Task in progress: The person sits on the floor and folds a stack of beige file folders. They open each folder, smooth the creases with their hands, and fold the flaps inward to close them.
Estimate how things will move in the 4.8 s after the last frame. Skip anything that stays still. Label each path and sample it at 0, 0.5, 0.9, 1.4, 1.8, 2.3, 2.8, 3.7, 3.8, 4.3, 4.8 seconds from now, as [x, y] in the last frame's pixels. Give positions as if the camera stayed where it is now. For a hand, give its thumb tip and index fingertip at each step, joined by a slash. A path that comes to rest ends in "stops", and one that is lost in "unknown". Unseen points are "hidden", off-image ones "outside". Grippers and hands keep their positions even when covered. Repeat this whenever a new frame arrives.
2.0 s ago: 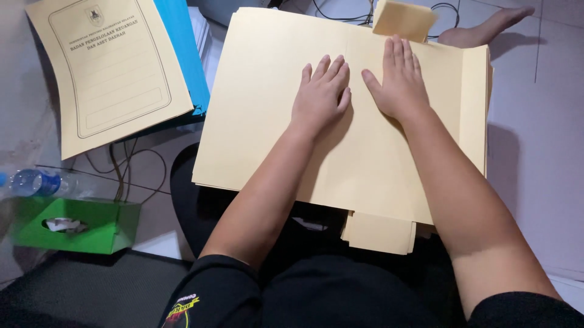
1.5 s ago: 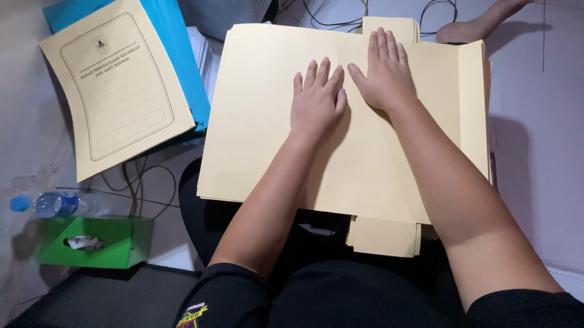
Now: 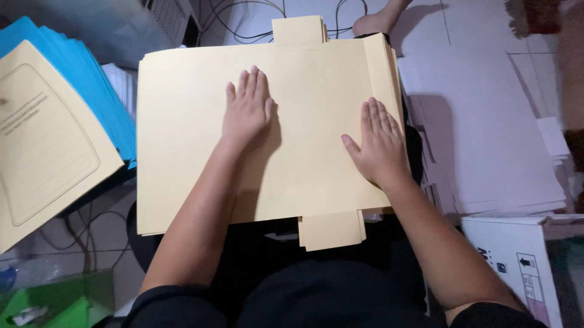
beige file folder: [272, 135] [241, 147] [232, 142] [258, 141] [268, 132] [265, 134] [238, 162] [226, 157] stops
beige file folder: [41, 141] [41, 141] [41, 141] [41, 141] [41, 141] [41, 141] [41, 141] [42, 149] [65, 160] [125, 148] [336, 130]
left hand: [271, 99]/[262, 74] [252, 172]/[247, 144] [247, 170]/[239, 144] [254, 165]/[240, 142] [287, 105]/[262, 85] [307, 143]/[294, 116] [170, 154]/[167, 144] [89, 153]/[93, 162] [129, 168]/[115, 160] [196, 176]/[202, 158] [271, 139]/[263, 119]
right hand: [343, 137]/[366, 107] [271, 173]/[281, 130] [214, 90]/[234, 59] [329, 80]/[360, 61] [331, 95]/[357, 75] [330, 95]/[357, 72] [197, 177]/[208, 137] [193, 179]/[203, 139] [191, 178]/[202, 138] [246, 111]/[219, 130] [387, 156]/[389, 123]

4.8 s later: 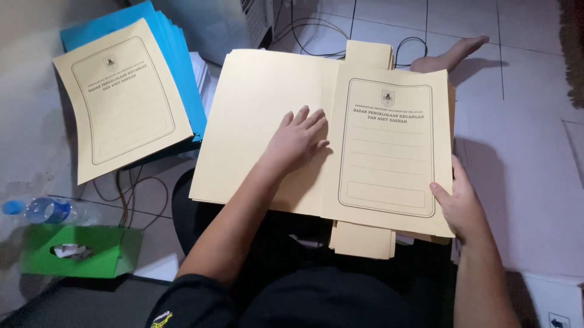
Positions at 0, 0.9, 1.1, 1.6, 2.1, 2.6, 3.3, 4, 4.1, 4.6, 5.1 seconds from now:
beige file folder: [388, 149] [374, 144] [375, 144] [348, 137] [322, 142] [319, 138] [312, 133] [322, 136] stops
left hand: [326, 144]/[323, 124] [325, 158]/[324, 124] [325, 158]/[325, 123] [319, 136]/[328, 119] [134, 136]/[170, 87] [312, 128]/[311, 106] [301, 123]/[301, 103] [319, 127]/[316, 105] [334, 128]/[320, 106] [333, 128]/[325, 103] [332, 127]/[325, 102]
right hand: [433, 182]/[440, 153] [412, 179]/[438, 149] [420, 170]/[428, 145] [328, 171]/[328, 137] [324, 180]/[314, 157] [309, 177]/[315, 145] [306, 111]/[317, 86] [398, 185]/[435, 168] [399, 179]/[433, 160] [401, 92]/[417, 73] [392, 214]/[397, 161]

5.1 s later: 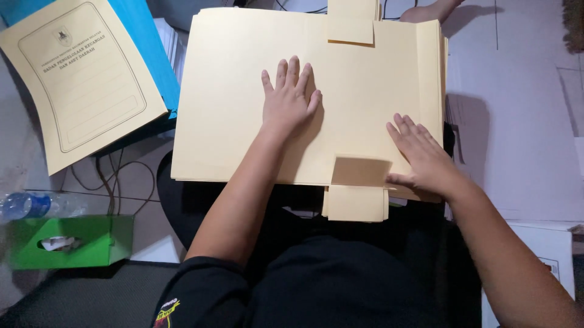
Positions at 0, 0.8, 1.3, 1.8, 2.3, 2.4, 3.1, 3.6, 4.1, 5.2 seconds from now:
beige file folder: [303, 100] [304, 101] [306, 103] [309, 104] [311, 106] [311, 109] [317, 103] [315, 101] [312, 103] [301, 100]
beige file folder: [84, 77] [84, 77] [84, 77] [84, 77] [84, 77] [84, 77] [84, 77] [84, 74] [104, 82] [365, 102]
left hand: [317, 92]/[308, 65] [321, 97]/[311, 70] [316, 92]/[309, 67] [313, 137]/[306, 109] [325, 59]/[316, 35] [322, 40]/[312, 19] [189, 107]/[177, 89] [149, 120]/[130, 104] [175, 155]/[138, 101] [306, 113]/[302, 84]
right hand: [384, 179]/[388, 124] [325, 101]/[337, 68] [316, 25]/[332, 11] [374, 63]/[408, 48] [372, 62]/[408, 48] [374, 64]/[410, 50] [232, 116]/[255, 83] [222, 123]/[244, 87] [222, 121]/[241, 86] [422, 140]/[431, 107]

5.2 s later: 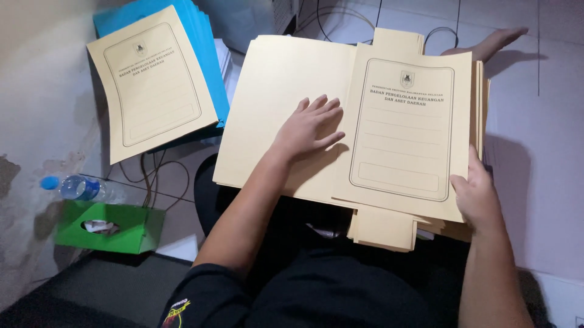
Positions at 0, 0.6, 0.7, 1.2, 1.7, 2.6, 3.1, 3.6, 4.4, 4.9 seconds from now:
beige file folder: [401, 132] [398, 131] [398, 131] [396, 132] [403, 107] [342, 127] [340, 126] stops
left hand: [343, 136]/[342, 109] [344, 161]/[348, 119] [345, 163]/[348, 119] [342, 162]/[348, 121] [344, 139]/[349, 119] [324, 119]/[333, 98] [322, 122]/[327, 100] [341, 129]/[345, 100] [364, 128]/[352, 98] [363, 129]/[351, 100]
right hand: [454, 175]/[466, 144] [451, 178]/[462, 145] [451, 177]/[464, 148] [450, 173]/[466, 150] [363, 150]/[373, 121] [323, 166]/[337, 136] [332, 77]/[346, 59] [378, 152]/[405, 134] [430, 79]/[453, 63] [408, 187]/[429, 150]

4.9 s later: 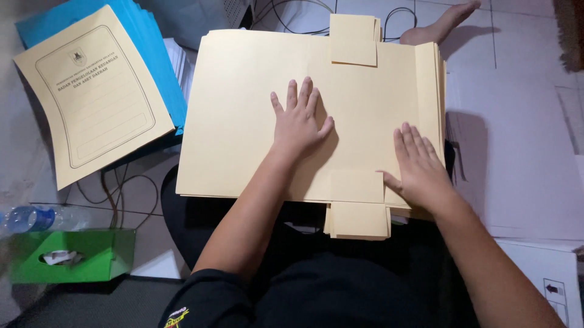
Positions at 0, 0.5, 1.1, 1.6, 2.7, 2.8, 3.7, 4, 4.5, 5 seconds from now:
beige file folder: [306, 117] [306, 118] [312, 120] [313, 122] [315, 117] [319, 118] [313, 121] [311, 121] [311, 122] [302, 121]
beige file folder: [96, 96] [96, 96] [96, 96] [96, 96] [96, 96] [96, 96] [94, 95] [94, 94] [103, 94] [284, 114]
left hand: [330, 121]/[315, 91] [330, 124]/[317, 92] [330, 118]/[317, 87] [328, 116]/[317, 90] [283, 89]/[275, 71] [270, 93]/[274, 79] [171, 133]/[157, 120] [151, 116]/[152, 118] [139, 95]/[146, 95] [366, 189]/[349, 189]
right hand: [381, 174]/[397, 134] [353, 191]/[359, 146] [328, 61]/[345, 35] [385, 63]/[411, 44] [284, 77]/[293, 44] [282, 82]/[287, 50] [223, 152]/[225, 115] [223, 152]/[225, 114] [223, 140]/[224, 114] [341, 139]/[331, 105]

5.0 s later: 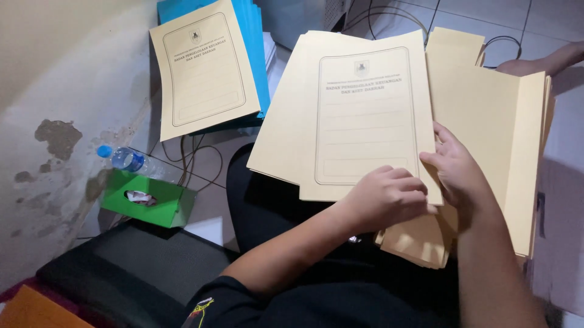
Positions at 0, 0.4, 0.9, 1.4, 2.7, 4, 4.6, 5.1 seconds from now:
beige file folder: [367, 118] [452, 148] [445, 144] [455, 126] [379, 129] stops
left hand: [435, 210]/[415, 206] [384, 145]/[386, 135] [384, 159]/[392, 127] [386, 139]/[391, 124] [363, 142]/[364, 113] [381, 148]/[380, 119] stops
right hand: [417, 155]/[414, 120] [506, 201]/[526, 171] [502, 195]/[522, 166] [516, 153]/[497, 133] [370, 125]/[380, 101] [484, 102]/[506, 88] [444, 197]/[475, 154] [395, 243]/[415, 168]

